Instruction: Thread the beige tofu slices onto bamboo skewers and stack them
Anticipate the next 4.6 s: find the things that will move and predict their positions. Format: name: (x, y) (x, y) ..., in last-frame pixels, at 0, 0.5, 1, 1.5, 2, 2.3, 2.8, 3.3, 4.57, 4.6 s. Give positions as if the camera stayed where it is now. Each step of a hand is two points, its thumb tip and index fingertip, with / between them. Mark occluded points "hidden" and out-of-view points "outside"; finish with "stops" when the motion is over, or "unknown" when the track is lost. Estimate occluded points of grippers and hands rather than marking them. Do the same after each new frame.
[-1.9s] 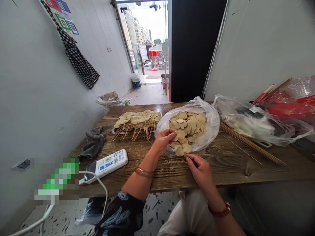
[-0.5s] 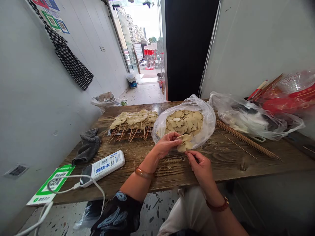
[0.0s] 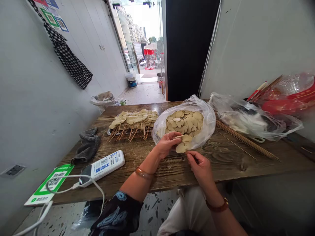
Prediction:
bamboo skewer with tofu slices: (184, 146) (182, 147) (186, 144) (184, 144) (185, 143) (187, 145) (198, 141) (198, 142) stops
beige tofu slice: (185, 138) (182, 139) (185, 138) (182, 138) (182, 137) (184, 140) (197, 136) (198, 138) stops
left hand: (184, 140)/(182, 137) (185, 142)/(182, 140) (178, 132)/(183, 134) (182, 138)/(184, 136) (184, 139)/(183, 138) (187, 141)/(188, 140) (169, 128)/(170, 128) (172, 140)/(179, 136) (167, 133)/(168, 133) (167, 133)/(168, 133)
right hand: (188, 155)/(184, 154) (186, 156)/(182, 156) (190, 154)/(186, 153) (187, 155)/(184, 154) (188, 155)/(185, 155) (189, 154)/(187, 156) (200, 151)/(197, 151) (201, 153)/(196, 153) stops

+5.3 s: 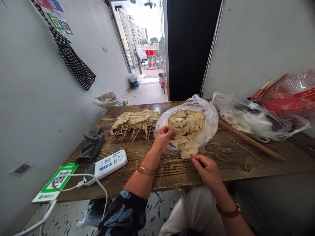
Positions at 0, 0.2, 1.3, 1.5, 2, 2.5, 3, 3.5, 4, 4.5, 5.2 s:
beige tofu slice: (173, 129) (171, 128) (175, 130) (176, 130) (177, 129) (178, 129) (179, 131) (184, 133) (187, 133) (181, 131) (186, 134)
left hand: (176, 130)/(173, 130) (175, 130)/(172, 129) (178, 133)/(175, 132) (179, 132)/(175, 132) (176, 130)/(173, 129) (177, 131)/(174, 131) (178, 131)/(175, 131) (184, 135)/(180, 135) (185, 136)/(187, 135) (182, 132)/(182, 131) (188, 137)/(187, 136)

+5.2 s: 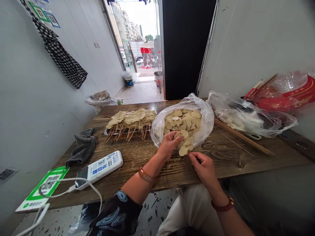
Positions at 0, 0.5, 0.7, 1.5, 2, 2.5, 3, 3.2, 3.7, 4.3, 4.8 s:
bamboo skewer with tofu slices: (186, 144) (198, 141) (200, 140) (198, 141) (197, 141) (197, 141) (195, 142) (195, 142) (195, 142) (209, 137) (202, 140)
beige tofu slice: (186, 142) (198, 139) (200, 139) (198, 139) (197, 139) (197, 140) (196, 141) (196, 140) (196, 141) hidden hidden
beige tofu slice: (183, 134) (196, 132) (199, 132) (197, 132) (196, 132) (195, 133) (193, 133) (194, 133) (193, 134) (208, 130) (201, 132)
left hand: (185, 137)/(184, 136) (173, 128)/(174, 129) (173, 132)/(175, 132) (177, 136)/(179, 136) (172, 128)/(171, 124) (173, 134)/(172, 124) (174, 139)/(177, 132) (175, 138)/(177, 135) (167, 130)/(166, 120) (170, 136)/(172, 136) (174, 125)/(173, 124)
right hand: (190, 154)/(187, 158) (200, 153)/(197, 153) (201, 152)/(198, 152) (200, 153)/(196, 152) (200, 153)/(196, 152) (199, 153)/(196, 152) (198, 153)/(194, 153) (198, 154)/(195, 152) (198, 154)/(195, 153) (211, 150)/(207, 151) (205, 153)/(199, 152)

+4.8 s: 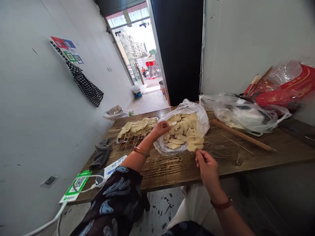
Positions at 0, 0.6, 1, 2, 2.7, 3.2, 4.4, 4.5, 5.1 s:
bamboo skewer with tofu slices: (194, 141) (183, 147) (184, 145) (195, 140) (184, 147) (182, 150) stops
beige tofu slice: (193, 134) (180, 140) (181, 138) (194, 133) (181, 140) (178, 143) (176, 144) stops
beige tofu slice: (172, 123) (170, 129) (170, 132) hidden hidden hidden hidden hidden hidden
left hand: (171, 130)/(170, 129) (170, 128)/(169, 129) (169, 132)/(167, 130) (184, 125)/(185, 126) (169, 129)/(169, 127) (166, 131)/(164, 131) stops
right hand: (197, 152)/(194, 153) (188, 156)/(186, 159) (190, 155)/(188, 156) (197, 151)/(194, 152) (189, 156)/(187, 158) (186, 158)/(185, 161) stops

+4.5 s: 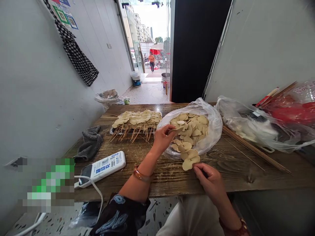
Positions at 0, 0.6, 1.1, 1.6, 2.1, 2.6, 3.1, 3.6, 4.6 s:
bamboo skewer with tofu slices: (189, 155) (189, 156) (188, 156) (189, 157) (189, 156) (189, 155) (190, 151) (189, 150) (188, 147)
beige tofu slice: (179, 128) (179, 131) (178, 132) (179, 134) (180, 132) (181, 132) (186, 136) stops
left hand: (176, 133)/(176, 131) (176, 132)/(174, 131) (175, 131)/(172, 132) (177, 133)/(174, 133) (178, 133)/(176, 133) (179, 135)/(176, 135) (183, 135)/(181, 134) (184, 137)/(186, 135) (182, 133)/(185, 135)
right hand: (195, 167)/(191, 170) (195, 168)/(191, 169) (194, 169)/(191, 169) (194, 169)/(191, 169) (195, 168)/(191, 169) (195, 167)/(192, 169) (197, 166)/(193, 167) (195, 166)/(191, 166) (197, 164)/(193, 163)

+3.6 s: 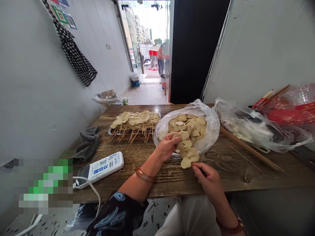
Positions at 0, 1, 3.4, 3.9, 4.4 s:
bamboo skewer with tofu slices: (187, 151) (187, 147) (125, 120) (125, 119) hidden
right hand: (193, 167)/(189, 167) (195, 165)/(191, 164) (124, 123)/(125, 125) (123, 126)/(124, 128) (163, 126)/(161, 127)

